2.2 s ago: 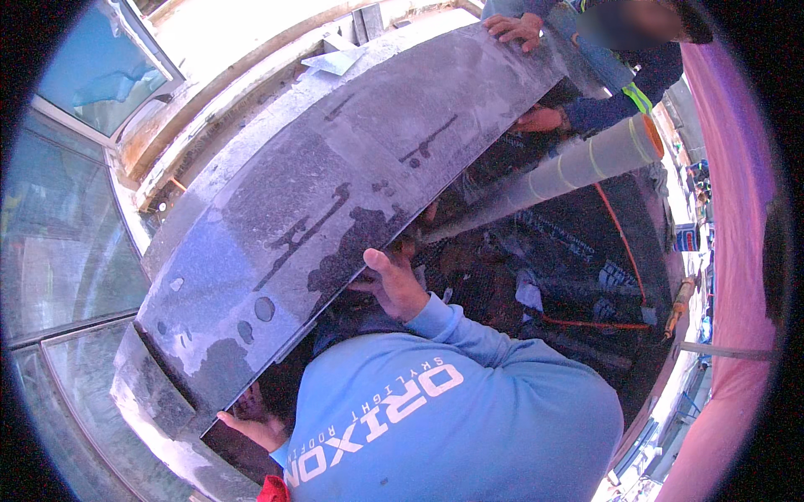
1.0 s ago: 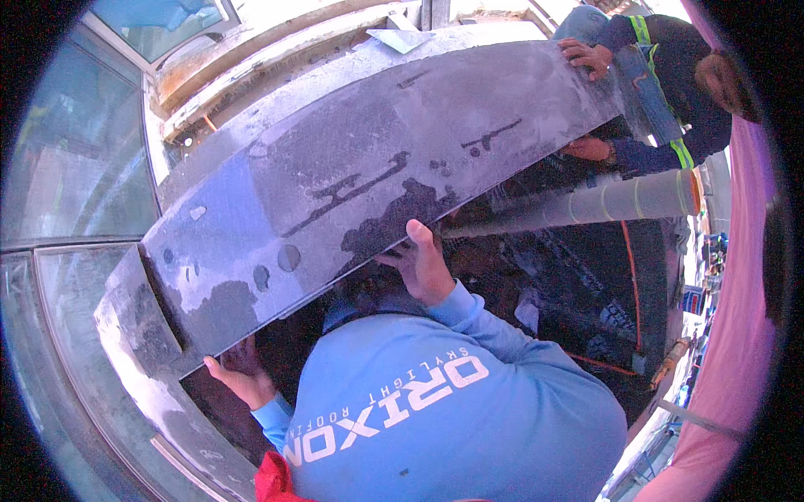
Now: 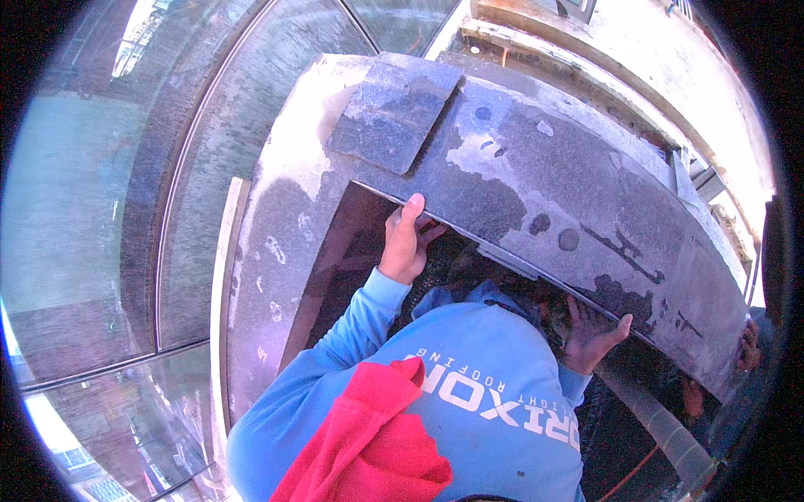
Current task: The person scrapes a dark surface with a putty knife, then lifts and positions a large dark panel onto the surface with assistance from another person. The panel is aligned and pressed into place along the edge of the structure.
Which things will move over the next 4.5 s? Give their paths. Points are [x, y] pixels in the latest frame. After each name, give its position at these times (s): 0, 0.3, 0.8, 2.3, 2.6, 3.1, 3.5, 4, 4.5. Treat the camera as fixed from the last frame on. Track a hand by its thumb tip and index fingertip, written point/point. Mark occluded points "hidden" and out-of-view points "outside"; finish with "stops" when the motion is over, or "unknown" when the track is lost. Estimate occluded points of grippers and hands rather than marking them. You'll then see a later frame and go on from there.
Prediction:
large dark stone panel: [590, 226] [592, 229] [622, 250] [621, 252] [622, 245] [619, 247] [632, 259] stops
left hand: [415, 196]/[429, 195] [413, 195]/[427, 193] [392, 189]/[408, 182] [397, 190]/[410, 183] [395, 193]/[412, 187] [396, 191]/[411, 183] [391, 181]/[413, 177] stops
right hand: [631, 318]/[619, 289] [628, 318]/[614, 289] [618, 313]/[602, 287] [617, 314]/[599, 286] [618, 313]/[601, 288] [615, 314]/[602, 289] [608, 301]/[600, 286] stops

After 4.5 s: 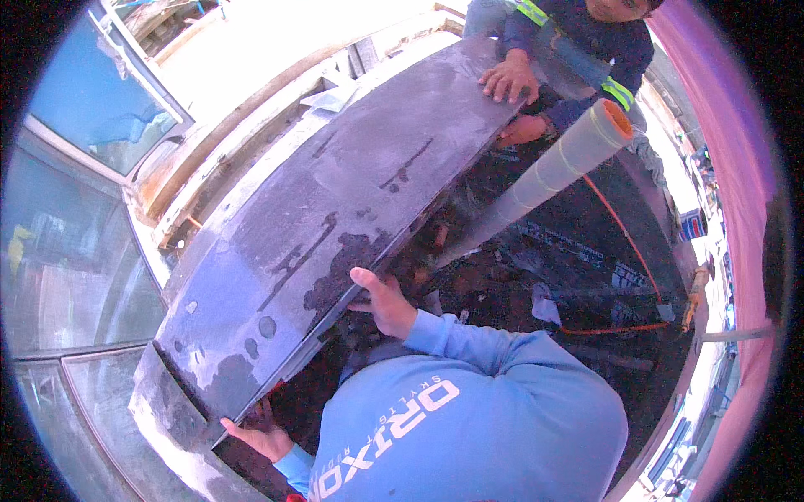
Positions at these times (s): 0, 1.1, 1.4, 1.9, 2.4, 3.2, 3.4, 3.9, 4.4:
large dark stone panel: [333, 220] [285, 270] [280, 269] [278, 273] [267, 291] [265, 293] [260, 292] [314, 220] [334, 201]
left hand: [220, 422]/[230, 402] [227, 417]/[235, 399] [228, 415]/[236, 399] [234, 409]/[241, 394] [229, 406]/[235, 392] [221, 389]/[233, 373] [225, 401]/[235, 384] [226, 415]/[230, 397] [230, 377]/[238, 363]
right hand: [352, 275]/[349, 267] [375, 251]/[353, 254] [372, 249]/[347, 255] [372, 247]/[347, 251] [363, 248]/[340, 249] [352, 256]/[339, 229] [358, 247]/[334, 244] [361, 269]/[351, 266] [347, 271]/[340, 266]

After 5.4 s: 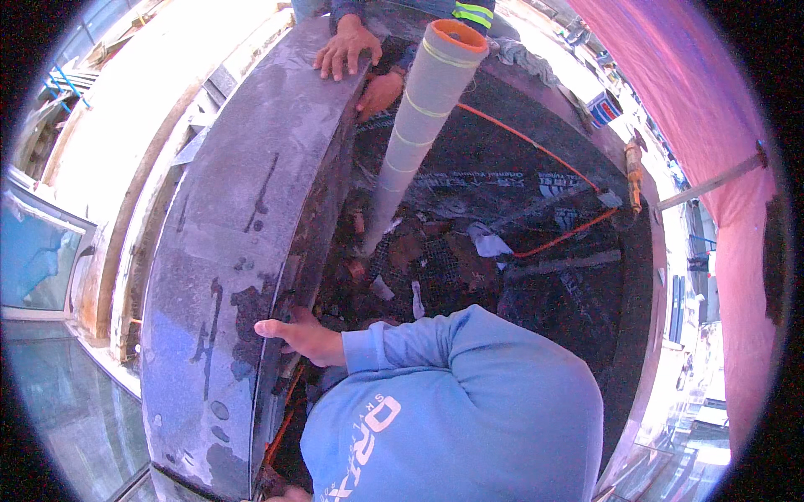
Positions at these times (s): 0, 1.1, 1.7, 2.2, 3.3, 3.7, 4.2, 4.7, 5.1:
large dark stone panel: [224, 257] [228, 254] [221, 206] [224, 257] [230, 277] [228, 276] [228, 275] [229, 279] [224, 293]
left hand: [231, 453]/[234, 435] [226, 440]/[231, 422] [228, 419]/[233, 402] [231, 499]/[234, 475] outside/[247, 480] outside/[247, 478] outside/[243, 477] stops
right hand: [257, 329]/[257, 312] [257, 326]/[252, 302] [250, 329]/[265, 292] [259, 327]/[252, 323] [263, 326]/[263, 315] [263, 324]/[259, 320] [263, 327]/[264, 318] [263, 325]/[260, 318] [269, 318]/[269, 312]

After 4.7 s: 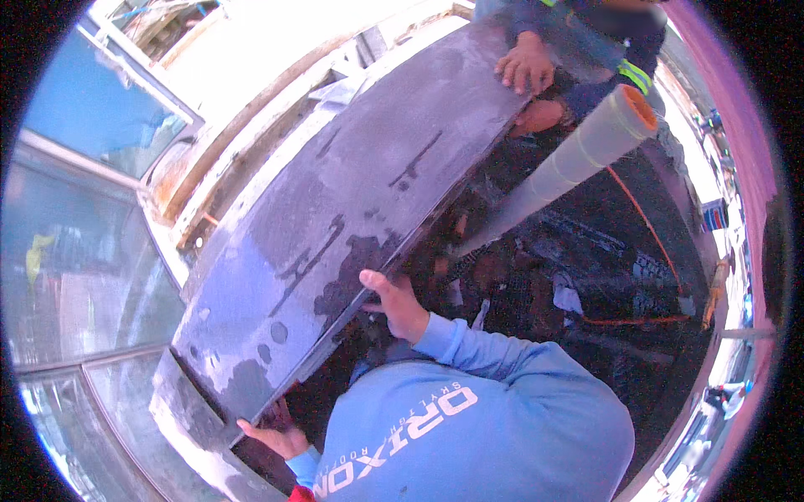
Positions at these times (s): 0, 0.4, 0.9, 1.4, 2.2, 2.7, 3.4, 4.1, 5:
large dark stone panel: [342, 220] [333, 230] [337, 228] [338, 225] [340, 224] [353, 203] [296, 276] [285, 278] [283, 285]
left hand: [237, 421]/[247, 398] [237, 422]/[245, 398] [237, 422]/[245, 399] [238, 422]/[248, 397] [239, 424]/[247, 398] [240, 399]/[249, 384] [248, 415]/[251, 398] [252, 404]/[258, 388] [252, 407]/[256, 394]
right hand: [363, 275]/[358, 267] [370, 271]/[368, 265] [370, 272]/[367, 265] [365, 273]/[361, 267] [369, 273]/[361, 269] [360, 274]/[354, 261] [386, 266]/[370, 262] [386, 243]/[365, 244] [383, 247]/[366, 247]

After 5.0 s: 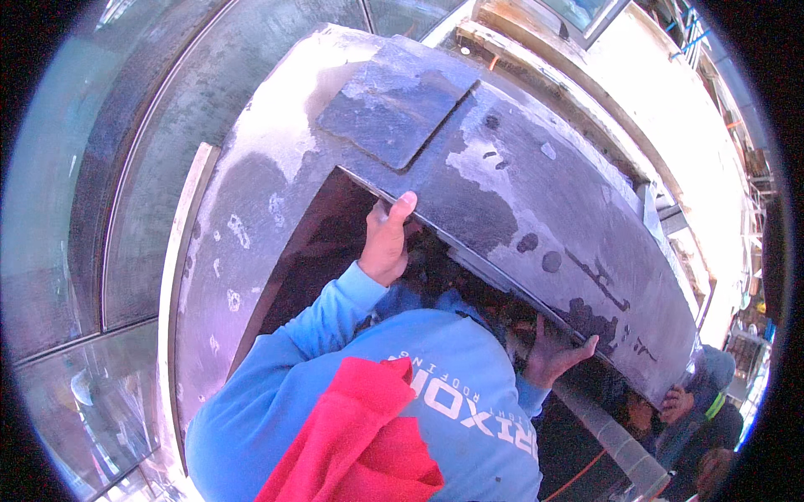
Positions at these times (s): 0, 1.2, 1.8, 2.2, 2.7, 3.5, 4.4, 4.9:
large dark stone panel: [578, 251] [585, 269] [588, 278] [594, 285] [594, 276] stops
left hand: [410, 196]/[413, 190] [384, 186]/[400, 181] [378, 182]/[396, 177] [368, 171]/[387, 176] [359, 164]/[370, 169] [360, 161]/[372, 158] [368, 162]/[382, 166] [367, 162]/[369, 163]
right hand: [598, 337]/[584, 309] [588, 339]/[575, 312] [583, 335]/[571, 308] [569, 322]/[567, 309] [579, 322]/[573, 304] stops

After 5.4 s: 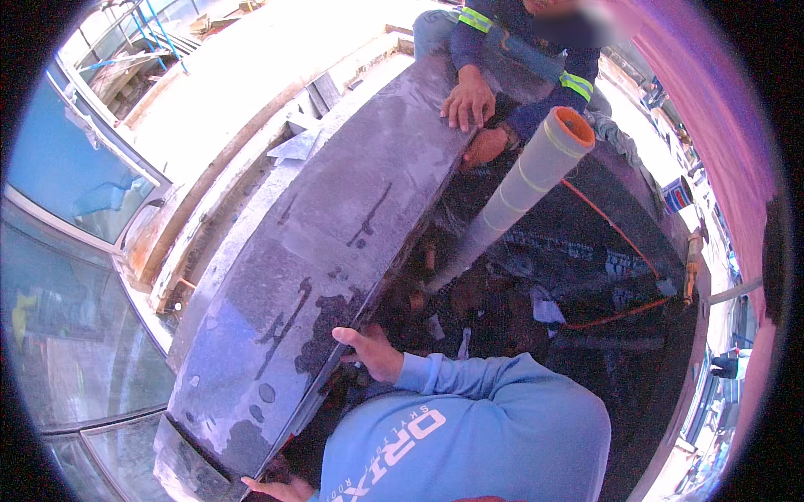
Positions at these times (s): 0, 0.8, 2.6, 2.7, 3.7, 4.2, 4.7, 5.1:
large dark stone panel: [312, 274] [311, 279] [284, 336] [284, 338] [303, 308] [307, 293] [308, 283] [307, 278]
right hand: [334, 333]/[326, 322] [338, 328]/[328, 329] [358, 314]/[340, 318] [359, 312]/[340, 317] [356, 320]/[339, 326] [346, 326]/[336, 322] [336, 329]/[332, 319] [334, 331]/[330, 319]

